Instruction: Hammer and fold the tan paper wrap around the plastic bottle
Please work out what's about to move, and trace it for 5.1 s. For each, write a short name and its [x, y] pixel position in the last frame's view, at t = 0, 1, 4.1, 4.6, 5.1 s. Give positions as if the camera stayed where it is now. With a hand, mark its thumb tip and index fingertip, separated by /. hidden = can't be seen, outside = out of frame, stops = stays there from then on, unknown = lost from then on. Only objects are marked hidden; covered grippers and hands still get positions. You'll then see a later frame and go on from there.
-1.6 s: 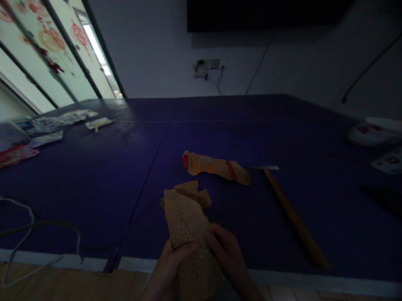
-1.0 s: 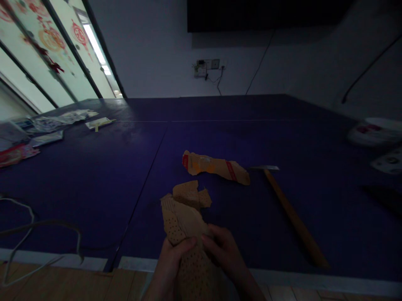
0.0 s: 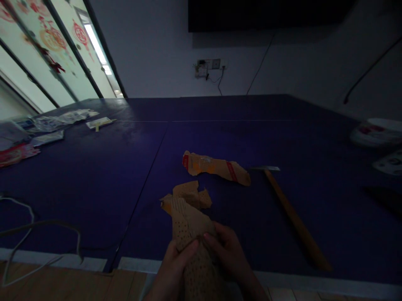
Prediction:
perforated tan paper piece: [195, 244] [192, 252] [187, 253] [188, 252] [185, 246]
left hand: [193, 237]/[191, 237] [198, 246]/[194, 239] [186, 227]/[186, 232] [185, 220]/[185, 228] [183, 209]/[182, 206]
right hand: [204, 237]/[199, 235] [201, 249]/[199, 238] unknown

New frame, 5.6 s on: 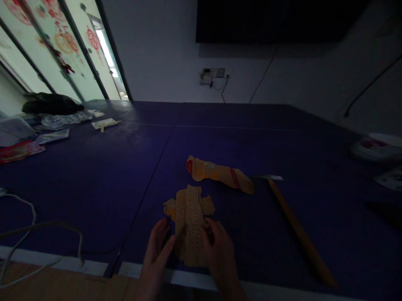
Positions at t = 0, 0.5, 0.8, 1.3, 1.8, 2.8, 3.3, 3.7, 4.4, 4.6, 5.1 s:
perforated tan paper piece: [194, 226] [185, 230] [159, 229] [160, 226] [190, 239] [199, 242] [200, 241] [189, 220] hidden hidden hidden
flat brown cardboard piece: [182, 224] [169, 222] [139, 219] [142, 216] [190, 213] [194, 220] [217, 204] [196, 208] [260, 151] [257, 154] [256, 156]
small torn paper scrap with orange tape: [207, 206] [207, 206] [194, 209] [210, 214] [205, 230] [207, 223] [204, 220] hidden hidden hidden hidden
left hand: [171, 233]/[164, 222] [183, 239]/[181, 230] [154, 232]/[150, 225] [154, 227]/[151, 219] [190, 244]/[190, 223] [202, 250]/[198, 232] [209, 253]/[202, 234] [193, 232]/[186, 218] [221, 232]/[226, 219] [216, 217]/[223, 215] [210, 214]/[215, 215]
right hand: [204, 228]/[202, 220] [195, 238]/[193, 225] [191, 226]/[193, 205] [205, 226]/[202, 218] [216, 216]/[216, 214] [213, 221]/[216, 208] [211, 222]/[211, 209] [200, 267]/[194, 234] [276, 153]/[277, 151] [275, 151]/[274, 151] [273, 152]/[273, 152]

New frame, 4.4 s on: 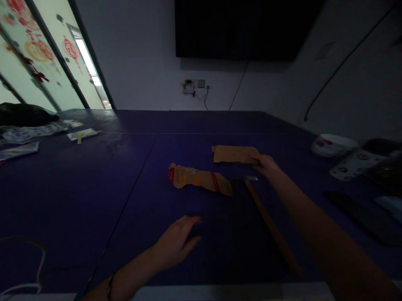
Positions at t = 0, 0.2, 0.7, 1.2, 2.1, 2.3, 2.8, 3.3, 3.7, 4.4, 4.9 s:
left hand: [199, 237]/[205, 223] [196, 222]/[203, 220] [191, 220]/[196, 221] [192, 219]/[197, 221] [175, 176]/[176, 179] [175, 177]/[176, 177] [180, 181]/[179, 175] stops
right hand: [249, 156]/[250, 154] [250, 154]/[250, 154] [249, 154]/[249, 155] [248, 154]/[255, 152] [198, 185]/[197, 187] [200, 184]/[196, 185] [201, 184]/[200, 187] stops

